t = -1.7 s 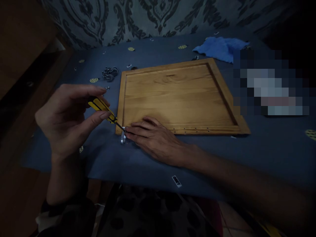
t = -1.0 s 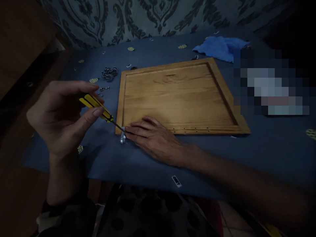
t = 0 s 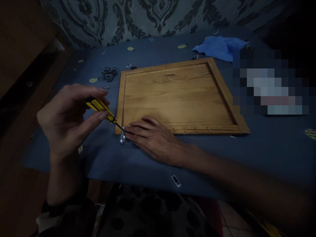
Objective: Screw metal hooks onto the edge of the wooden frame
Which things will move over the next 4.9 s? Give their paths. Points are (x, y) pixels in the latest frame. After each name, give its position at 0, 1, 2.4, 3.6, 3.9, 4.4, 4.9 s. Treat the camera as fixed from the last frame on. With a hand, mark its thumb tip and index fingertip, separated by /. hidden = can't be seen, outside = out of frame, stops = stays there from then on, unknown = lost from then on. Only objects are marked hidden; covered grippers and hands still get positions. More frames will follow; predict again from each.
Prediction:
left hand: (110, 112)/(107, 90) (107, 110)/(90, 86) (107, 110)/(100, 89) (110, 112)/(111, 89) (107, 110)/(98, 84) (101, 106)/(94, 83) (104, 108)/(102, 85)

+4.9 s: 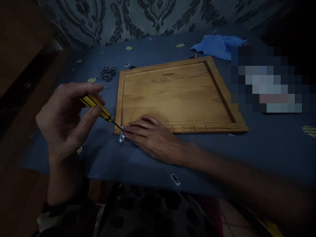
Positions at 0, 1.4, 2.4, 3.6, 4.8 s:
left hand: (103, 108)/(100, 84) (107, 112)/(101, 88) (111, 112)/(104, 88) (108, 112)/(105, 88) (105, 111)/(92, 86)

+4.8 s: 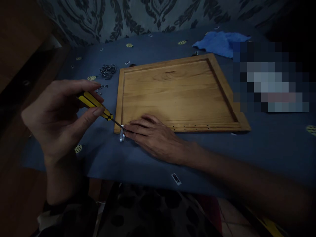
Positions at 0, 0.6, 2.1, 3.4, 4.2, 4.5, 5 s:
left hand: (105, 109)/(91, 82) (108, 110)/(100, 86) (108, 112)/(106, 89) (109, 109)/(101, 84) (107, 116)/(102, 88) (110, 116)/(107, 88) (108, 118)/(97, 86)

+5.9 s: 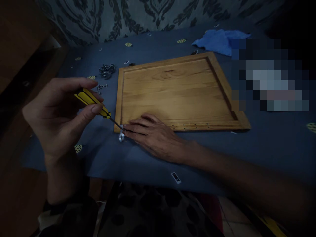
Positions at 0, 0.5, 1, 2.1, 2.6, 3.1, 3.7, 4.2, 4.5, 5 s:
yellow and black screwdriver: (97, 106) (100, 107) (102, 112) (99, 109) (98, 109) (101, 110) (96, 107) (99, 108) stops
left hand: (104, 105)/(92, 81) (108, 108)/(99, 82) (109, 114)/(100, 92) (102, 110)/(99, 84) (103, 109)/(97, 82) (108, 111)/(107, 85) (102, 103)/(94, 81) (105, 106)/(101, 84) (103, 106)/(100, 85) (102, 106)/(99, 85)

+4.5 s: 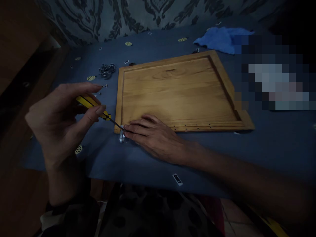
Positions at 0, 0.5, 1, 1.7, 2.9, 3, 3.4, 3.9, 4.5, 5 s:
left hand: (103, 107)/(99, 86) (102, 108)/(99, 86) (106, 111)/(104, 89) (107, 108)/(105, 86) (102, 113)/(91, 91) (103, 113)/(90, 90) (93, 104)/(77, 83) (98, 106)/(88, 86) (103, 111)/(93, 88) (102, 111)/(92, 89)

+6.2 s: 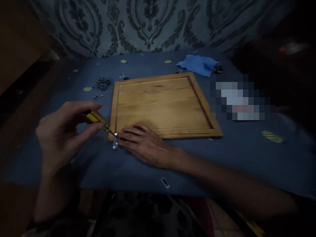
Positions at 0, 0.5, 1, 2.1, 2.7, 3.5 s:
yellow and black screwdriver: (100, 122) (100, 122) (101, 121) (107, 125) (99, 131) (88, 125)

